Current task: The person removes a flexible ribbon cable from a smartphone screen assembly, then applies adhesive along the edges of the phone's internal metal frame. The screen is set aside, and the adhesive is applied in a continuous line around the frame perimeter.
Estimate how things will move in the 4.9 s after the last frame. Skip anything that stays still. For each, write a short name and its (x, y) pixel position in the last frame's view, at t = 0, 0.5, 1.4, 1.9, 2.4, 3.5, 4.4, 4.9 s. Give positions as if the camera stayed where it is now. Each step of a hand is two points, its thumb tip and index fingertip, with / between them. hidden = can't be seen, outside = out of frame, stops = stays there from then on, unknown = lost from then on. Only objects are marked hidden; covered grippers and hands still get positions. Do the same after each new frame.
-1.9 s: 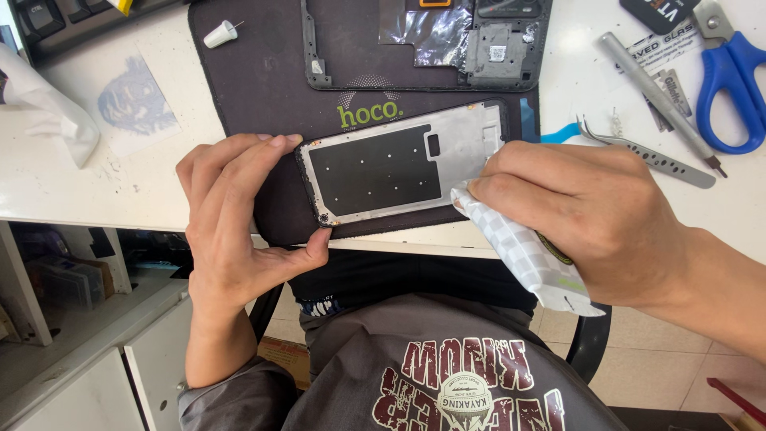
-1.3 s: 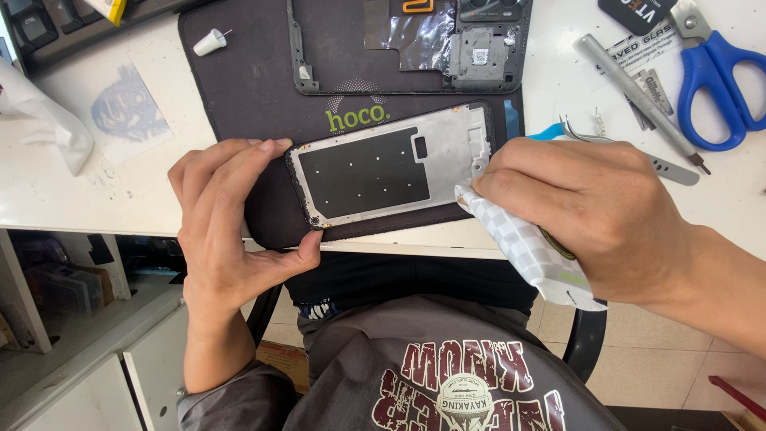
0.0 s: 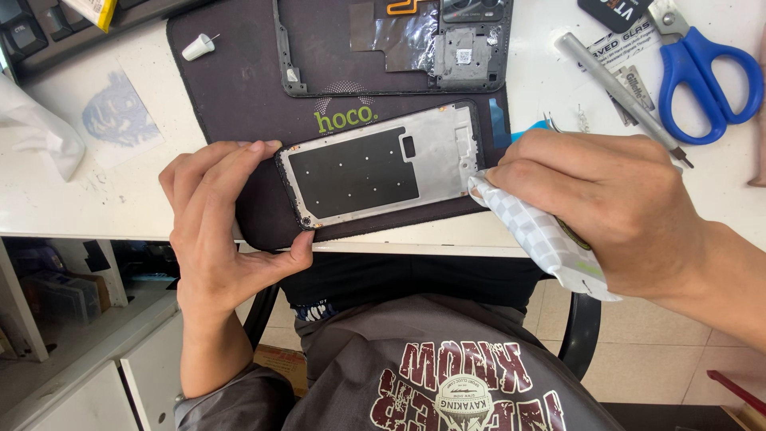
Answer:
silver and green adhesive tube: (545, 241) (545, 243) (626, 205) (700, 169) (670, 156) outside outside (425, 385)
crumpled white tissue: (38, 126) (38, 126) (38, 126) (38, 126) (113, 181) (539, 209) outside (135, 175)
left hand: (318, 224)/(257, 149) (318, 224)/(257, 148) (312, 231)/(259, 150) (126, 182)/(88, 159) (91, 218)/(60, 185) (526, 280)/(526, 286) outside (81, 243)/(44, 194)
right hand: (499, 207)/(490, 176) (504, 208)/(494, 175) (547, 164)/(556, 156) (628, 151)/(626, 160) (608, 135)/(611, 134) (694, 225)/(669, 228) (759, 320)/(720, 290) (427, 329)/(415, 350)

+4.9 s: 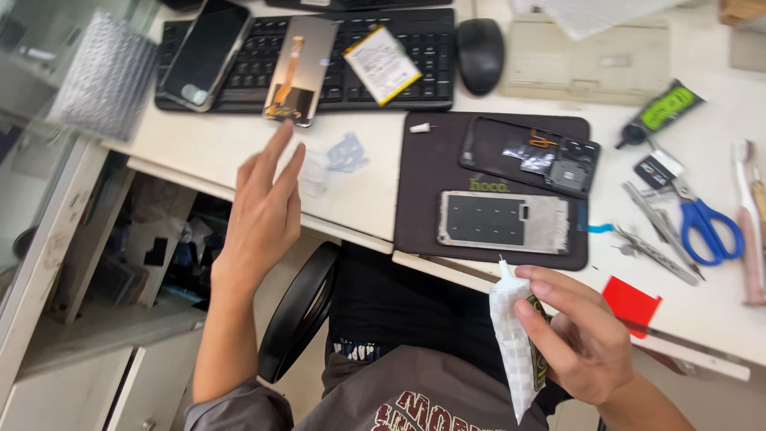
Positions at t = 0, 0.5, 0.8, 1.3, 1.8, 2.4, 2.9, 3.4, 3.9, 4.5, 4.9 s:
silver and green adhesive tube: (519, 339) (361, 270) (336, 256) (350, 272) (368, 274) (374, 276) (376, 276) (374, 272) (354, 269) (363, 274) (375, 276)
small white tube cap: (420, 128) (420, 128) (409, 145) (384, 185) (403, 237) (397, 241) (396, 240) (392, 245) (408, 262) (425, 281) (437, 294)
left hand: (287, 191)/(301, 154) (368, 236)/(397, 214) (359, 252)/(379, 227) (389, 283)/(397, 255) (405, 293)/(413, 261) (408, 294)/(414, 272) (410, 295)/(416, 273) (406, 290)/(418, 275) (397, 286)/(397, 240) (384, 287)/(411, 244) (389, 292)/(420, 251)
right hand: (525, 305)/(526, 303) (395, 254)/(381, 237) (404, 149)/(398, 131) (395, 194)/(379, 177) (415, 240)/(402, 228) (408, 242)/(394, 234) (408, 242)/(395, 234) (408, 248)/(396, 233) (408, 264)/(426, 264) (432, 288)/(457, 327) (434, 314)/(452, 307)

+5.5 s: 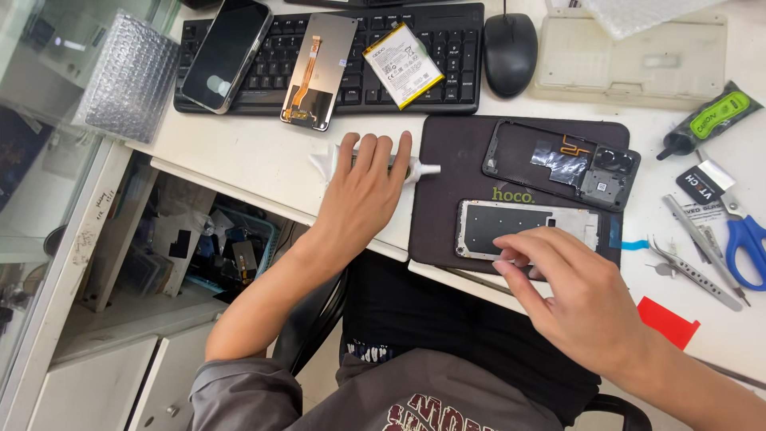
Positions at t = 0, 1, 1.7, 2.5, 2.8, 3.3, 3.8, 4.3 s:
phone screen assembly with orange ribbon cable: (318, 72) (306, 57) (604, 318) (568, 276) (566, 275) (572, 285) (620, 336) (615, 335)
left hand: (391, 173)/(402, 129) (324, 124)/(265, 30) (522, 335)/(559, 274) (497, 308)/(529, 259) (498, 306)/(525, 266) (498, 323)/(501, 254) (560, 387)/(556, 276) (561, 323)/(580, 314)
right hand: (503, 268)/(505, 245) (564, 269)/(566, 250) (558, 354)/(598, 257) (593, 282)/(622, 256) (591, 280)/(611, 263) (623, 306)/(706, 266) (568, 383)/(588, 262) (579, 400)/(606, 268)

